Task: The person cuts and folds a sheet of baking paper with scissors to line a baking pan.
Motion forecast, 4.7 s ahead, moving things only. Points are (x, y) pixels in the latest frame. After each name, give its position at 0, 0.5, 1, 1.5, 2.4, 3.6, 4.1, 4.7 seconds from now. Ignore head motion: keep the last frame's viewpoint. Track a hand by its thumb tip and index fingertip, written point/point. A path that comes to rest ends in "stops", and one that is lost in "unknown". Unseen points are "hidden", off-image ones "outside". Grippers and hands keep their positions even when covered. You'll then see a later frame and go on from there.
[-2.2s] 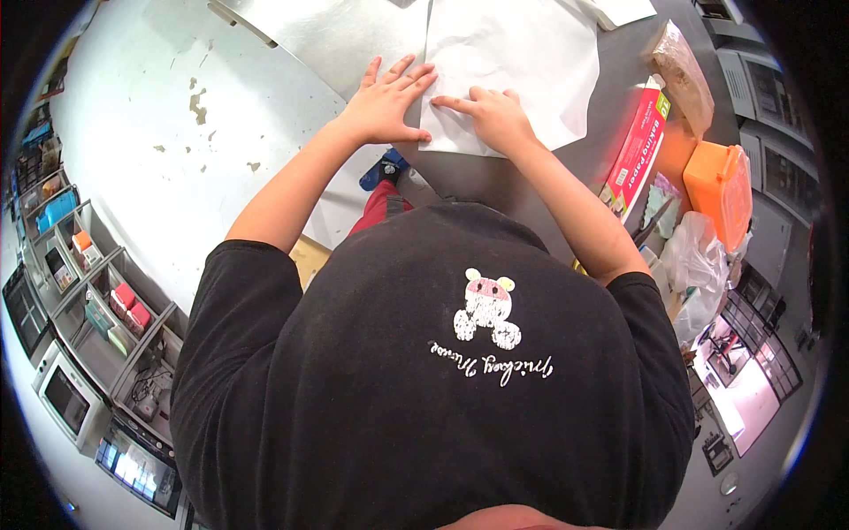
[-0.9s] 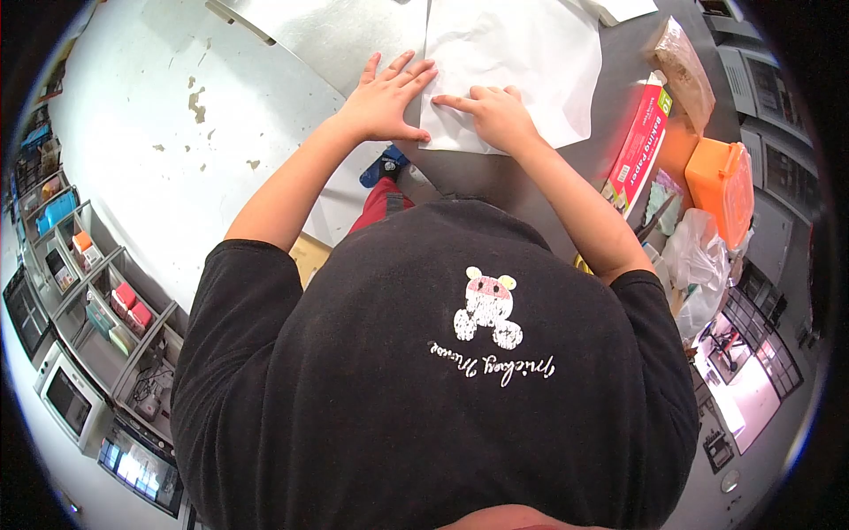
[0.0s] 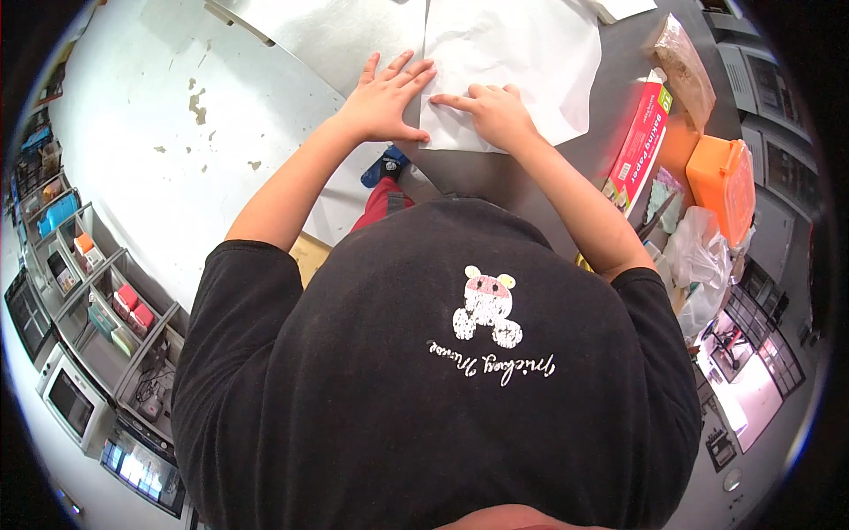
left hand: (423, 135)/(432, 71) (422, 135)/(437, 81) (417, 150)/(435, 147) (419, 154)/(442, 146) (423, 170)/(442, 150) stops
right hand: (471, 107)/(437, 102) (474, 107)/(438, 100) (475, 106)/(437, 100) (474, 107)/(437, 100) (473, 108)/(439, 99) (467, 191)/(485, 144) (588, 138)/(597, 94) (593, 168)/(611, 140)

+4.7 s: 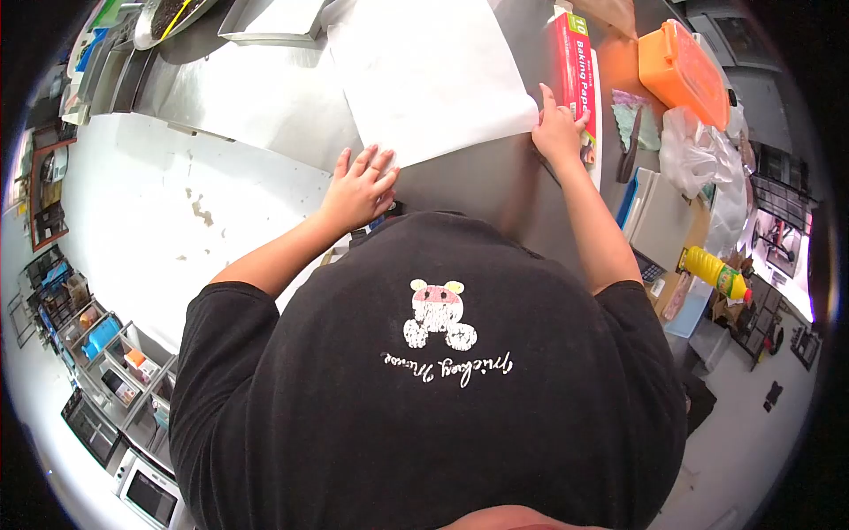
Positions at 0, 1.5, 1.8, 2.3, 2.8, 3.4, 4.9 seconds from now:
white baking paper sheet: (427, 74) (422, 72) (425, 71) (427, 96) (407, 92) (398, 109) (385, 93)
left hand: (389, 193)/(394, 170) (390, 192)/(392, 170) (404, 201)/(394, 178) (351, 54)/(342, 26) (305, 69)/(298, 69) (322, 145)/(324, 136) (372, 146)/(334, 119)
right hand: (541, 122)/(543, 89) (508, 167)/(520, 117) (509, 167)/(523, 122) (522, 161)/(527, 130) (522, 125)/(517, 104) (420, 87)/(395, 62) (361, 122)/(330, 105)

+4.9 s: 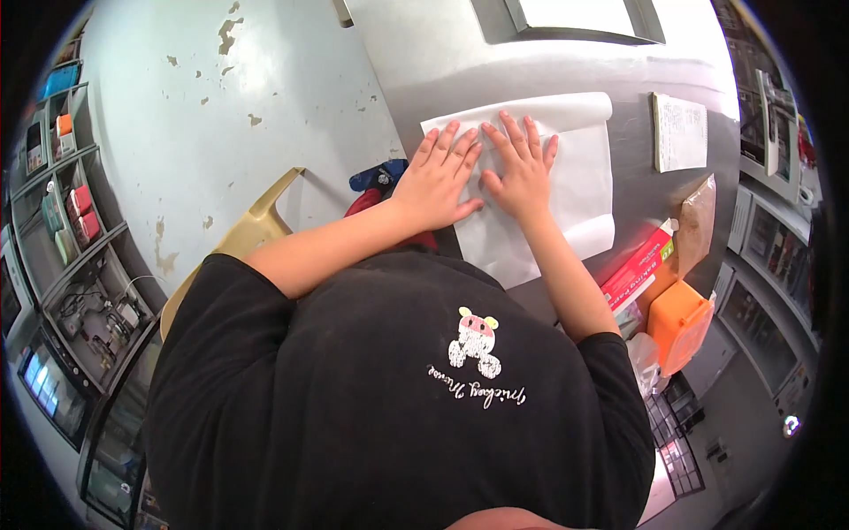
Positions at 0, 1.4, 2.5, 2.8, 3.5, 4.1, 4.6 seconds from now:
left hand: (477, 203)/(477, 146) (430, 184)/(433, 146) unknown
right hand: (488, 171)/(486, 129) (486, 172)/(483, 130) (484, 173)/(481, 131) (484, 173)/(481, 131) (487, 167)/(484, 134) (496, 158)/(488, 123) (510, 144)/(499, 102)

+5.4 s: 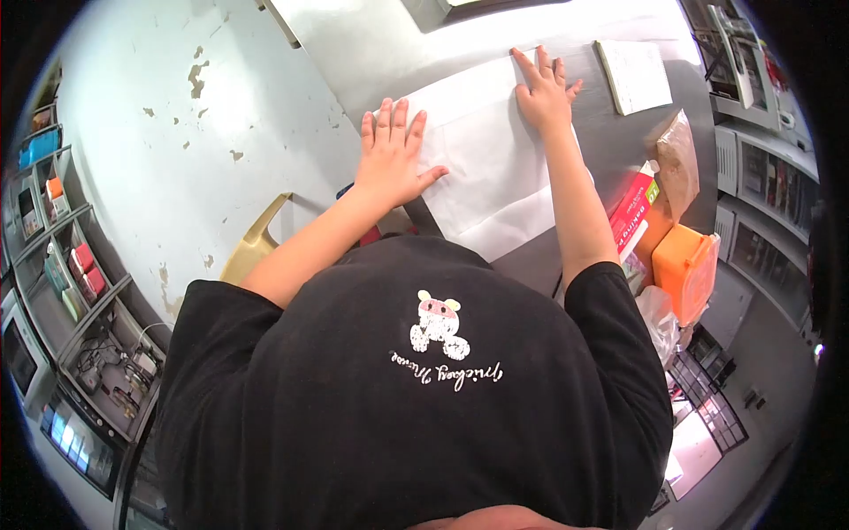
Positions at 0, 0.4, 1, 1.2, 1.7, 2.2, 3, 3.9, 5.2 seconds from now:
white baking paper sheet: (486, 151) (497, 158) (494, 162) (490, 181) (488, 312) (509, 421) (395, 394) (350, 365) (415, 392)
yellow-handled scissors: hidden (547, 318) (547, 318) (547, 318) (547, 318) (547, 318) hidden (514, 300) (490, 391)
left hand: (444, 169)/(419, 114) (436, 171)/(419, 118) (420, 146)/(413, 102) (418, 156)/(419, 112) (512, 340)/(521, 339) (499, 428)/(503, 434) (431, 378)/(438, 373) (400, 332)/(403, 335) (461, 377)/(466, 372)
right hand: (527, 88)/(516, 54) (550, 92)/(557, 57) (578, 202)/(597, 176) (578, 219)/(603, 187) (552, 312)/(572, 282) (522, 407)/(533, 395) (529, 371)/(547, 348) (529, 317)/(535, 308) (488, 426)/(482, 395)

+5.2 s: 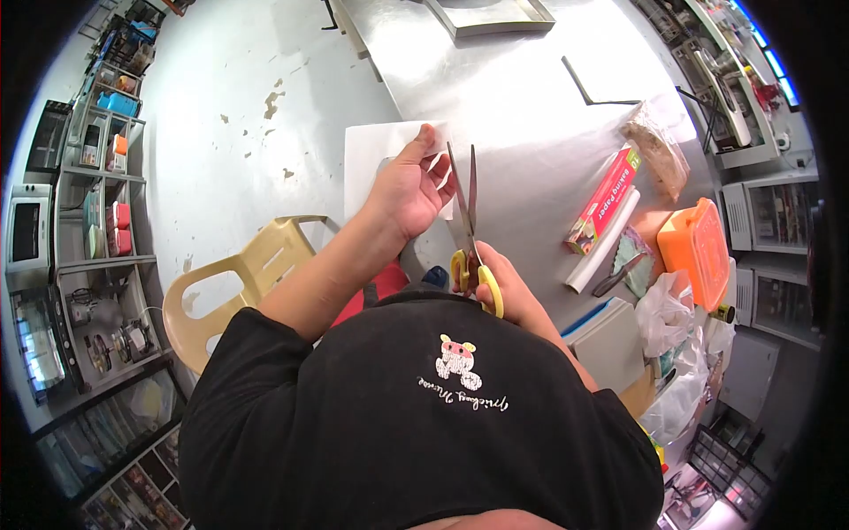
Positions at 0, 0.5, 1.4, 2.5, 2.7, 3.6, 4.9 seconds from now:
white baking paper sheet: (385, 156) (388, 159) (396, 151) (379, 154) (375, 158) (381, 146) (367, 134)
yellow-handled scissors: (471, 241) (471, 241) (465, 234) (450, 234) (444, 237) (445, 230) (444, 229)
left hand: (425, 127)/(433, 140) (422, 128)/(431, 139) (425, 141)/(431, 151) (421, 151)/(436, 163) (409, 154)/(425, 163) (395, 143)/(423, 154) (394, 137)/(415, 150)
right hand: (470, 292)/(465, 269) (473, 295)/(467, 271) (487, 280)/(452, 266) (448, 272)/(446, 262) (438, 287)/(430, 277) (470, 282)/(434, 266) (444, 270)/(432, 265)

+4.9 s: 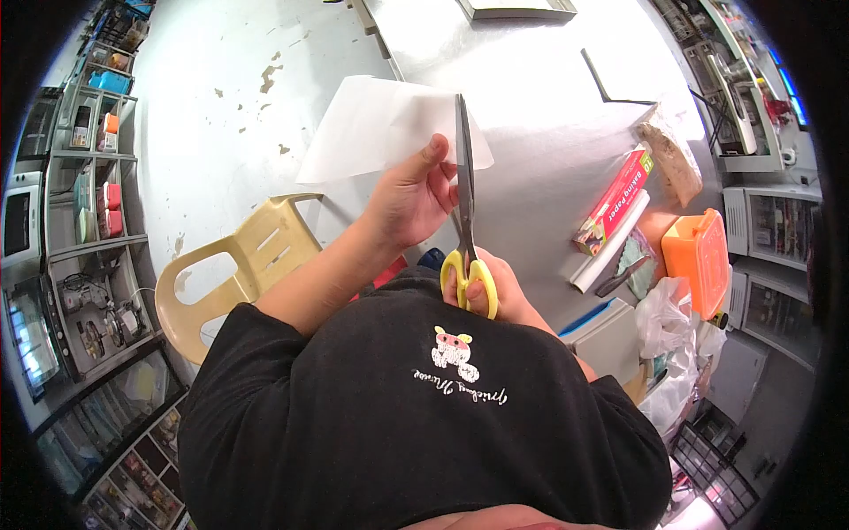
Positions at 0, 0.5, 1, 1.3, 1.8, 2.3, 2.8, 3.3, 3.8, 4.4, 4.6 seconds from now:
white baking paper sheet: (387, 129) (399, 126) (397, 164) (414, 195) (427, 224) (441, 224) (440, 198) (281, 201) (240, 162) (311, 188) (340, 189)
yellow-handled scissors: (467, 238) (500, 245) (539, 223) (527, 244) stops
left hand: (418, 133)/(442, 150) (414, 134)/(431, 143) (458, 186)/(464, 192) (456, 213)/(470, 220) (348, 234)/(365, 256) (357, 222)/(354, 218) (380, 206)/(391, 208) (189, 138)/(187, 135) (217, 198)/(210, 196) (301, 206)/(342, 211) (356, 207)/(373, 211)
right hand: (470, 289)/(449, 272) (511, 306)/(490, 276) (519, 237)/(548, 201) (492, 185)/(497, 173) (504, 199)/(505, 203) (514, 208)/(517, 214) (519, 204)/(523, 209) (391, 201)/(358, 181) (255, 156)/(249, 154) (347, 162)/(338, 164) (391, 171)/(377, 159)

